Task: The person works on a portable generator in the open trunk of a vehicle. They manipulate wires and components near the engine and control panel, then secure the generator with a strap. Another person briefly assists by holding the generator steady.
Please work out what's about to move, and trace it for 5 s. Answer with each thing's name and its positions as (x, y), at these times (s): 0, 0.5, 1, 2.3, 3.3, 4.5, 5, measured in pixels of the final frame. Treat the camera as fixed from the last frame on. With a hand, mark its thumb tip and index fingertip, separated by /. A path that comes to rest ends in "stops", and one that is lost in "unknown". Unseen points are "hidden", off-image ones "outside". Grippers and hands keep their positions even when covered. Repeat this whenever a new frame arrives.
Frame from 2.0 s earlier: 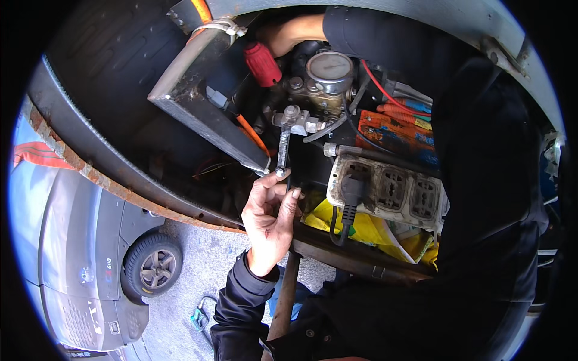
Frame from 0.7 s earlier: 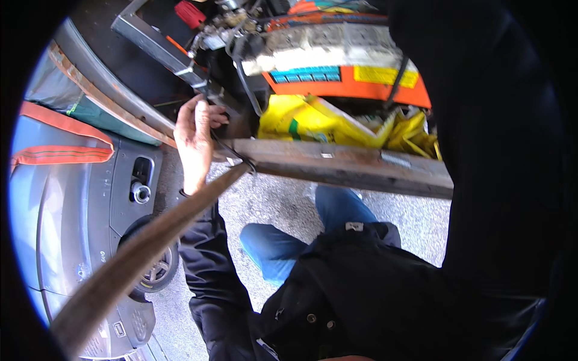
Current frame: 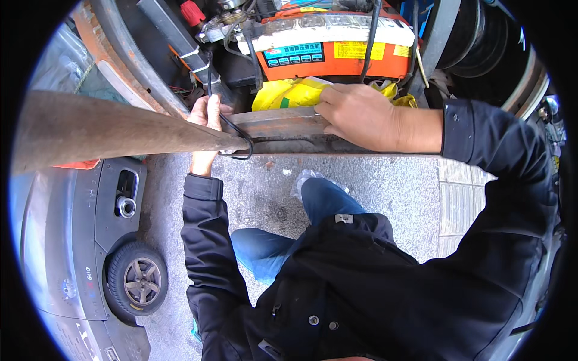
black cable: (211, 90) (209, 91) (215, 79) (204, 86) (205, 87) (207, 86) (204, 90)
left hand: (215, 96)/(220, 96) (218, 101)/(218, 99) (211, 89)/(225, 94) (201, 109)/(218, 112) (205, 106)/(217, 109) (206, 105)/(219, 109) (203, 109)/(215, 112)
right hand: (332, 127)/(329, 114) (328, 125)/(329, 118) outside (193, 15)/(197, 15) (191, 15)/(196, 15) (196, 17)/(199, 16) (190, 18)/(192, 20)

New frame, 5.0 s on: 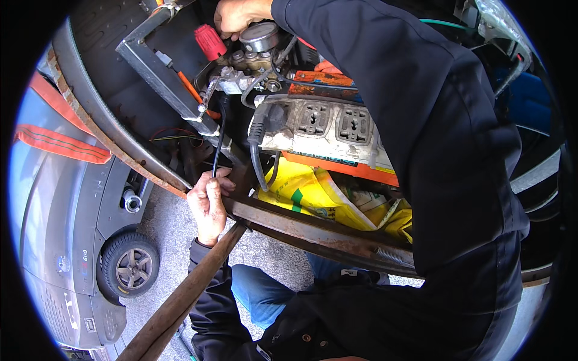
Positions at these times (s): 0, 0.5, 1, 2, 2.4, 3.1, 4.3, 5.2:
black cable: (219, 148) (224, 145) (225, 143) (220, 146) (221, 147) (224, 144) (229, 145) (233, 144)
left hand: (212, 178)/(228, 173) (219, 174)/(232, 170) (221, 173)/(233, 170) (216, 177)/(231, 184) (218, 177)/(233, 179) (220, 177)/(234, 178) (225, 176)/(236, 178) (228, 171)/(238, 174)
right hand: (227, 31)/(229, 32) (230, 33)/(234, 28) (233, 30)/(238, 26) (224, 34)/(228, 32) (223, 35)/(226, 33) (222, 38)/(225, 38) (231, 36)/(235, 34) (241, 29)/(237, 27)

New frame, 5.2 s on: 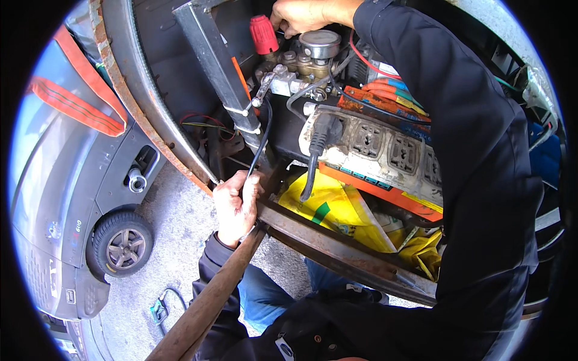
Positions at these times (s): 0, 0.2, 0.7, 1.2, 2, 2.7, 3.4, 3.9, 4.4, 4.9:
black cable: (262, 146) (259, 146) (262, 145) (263, 144) (261, 145) (251, 145) (250, 144) (243, 148) (251, 147) (254, 147)
left hand: (253, 173)/(261, 178) (252, 176)/(257, 182) (255, 174)/(258, 182) (254, 175)/(260, 179) (254, 178)/(259, 182) (250, 177)/(256, 181) (249, 176)/(254, 179) (243, 180)/(249, 183) (250, 177)/(253, 180) (252, 176)/(256, 180)
right hand: (288, 31)/(283, 27) (283, 33)/(278, 28) (279, 32)/(283, 34) (277, 32)/(279, 35) (280, 31)/(284, 33) (272, 35)/(276, 34) (269, 30)/(274, 33) (274, 29)/(277, 28) (276, 30)/(276, 29) (280, 36)/(277, 28)

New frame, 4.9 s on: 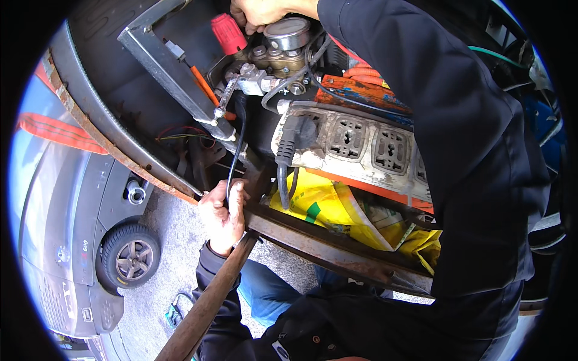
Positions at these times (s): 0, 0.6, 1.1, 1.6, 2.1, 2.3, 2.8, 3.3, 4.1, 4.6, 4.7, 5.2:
black cable: (238, 152) (240, 149) (238, 155) (240, 155) (244, 154) (246, 151) (241, 152) (245, 151) (252, 151) stops
left hand: (238, 182)/(244, 185) (240, 184)/(244, 186) (237, 189)/(243, 192) (239, 192)/(244, 194) (244, 188)/(247, 192) (246, 186)/(249, 190) (242, 185)/(246, 190) (244, 184)/(249, 186) (248, 181)/(250, 185) (248, 183)/(248, 186) stops
right hand: (252, 31)/(248, 23) (258, 31)/(252, 24) (254, 34)/(246, 27) (251, 34)/(245, 29) (256, 36)/(252, 30) (259, 36)/(256, 26) (252, 36)/(252, 30) (246, 22)/(264, 21) (250, 20)/(260, 19) (247, 29)/(271, 23) stops

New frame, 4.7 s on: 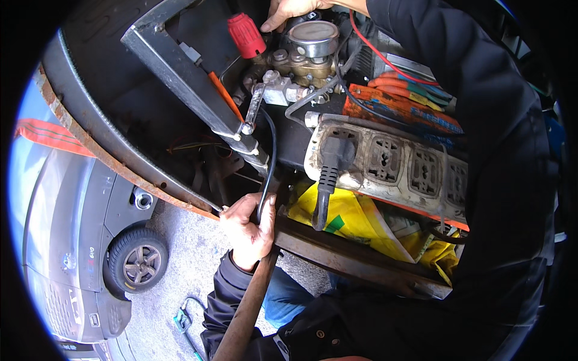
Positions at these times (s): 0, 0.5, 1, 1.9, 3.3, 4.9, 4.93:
right hand: (267, 31)/(290, 24) (267, 32)/(287, 23) (266, 34)/(283, 24) (268, 35)/(296, 21) (256, 28)/(270, 34) (253, 41)/(264, 31) (254, 41)/(263, 31)

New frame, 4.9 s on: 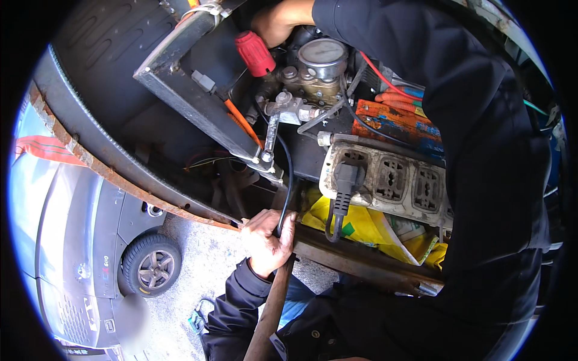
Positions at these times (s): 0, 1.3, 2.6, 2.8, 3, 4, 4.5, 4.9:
black cable: (291, 178) (283, 180) (286, 179) (288, 182) (292, 183) (269, 188) (275, 186) (279, 216)
left hand: (289, 213)/(290, 216) (283, 213)/(286, 214) (284, 214)/(286, 216) (287, 216)/(288, 219) (291, 217)/(292, 221) (278, 203)/(283, 208) (287, 198)/(292, 202) (280, 200)/(285, 197)
right hand: (258, 53)/(266, 41) (267, 42)/(274, 35) (277, 49)/(290, 36) (278, 51)/(291, 36) (285, 49)/(297, 32) (301, 62)/(307, 38) (458, 260)/(479, 237) (447, 304)/(452, 302)

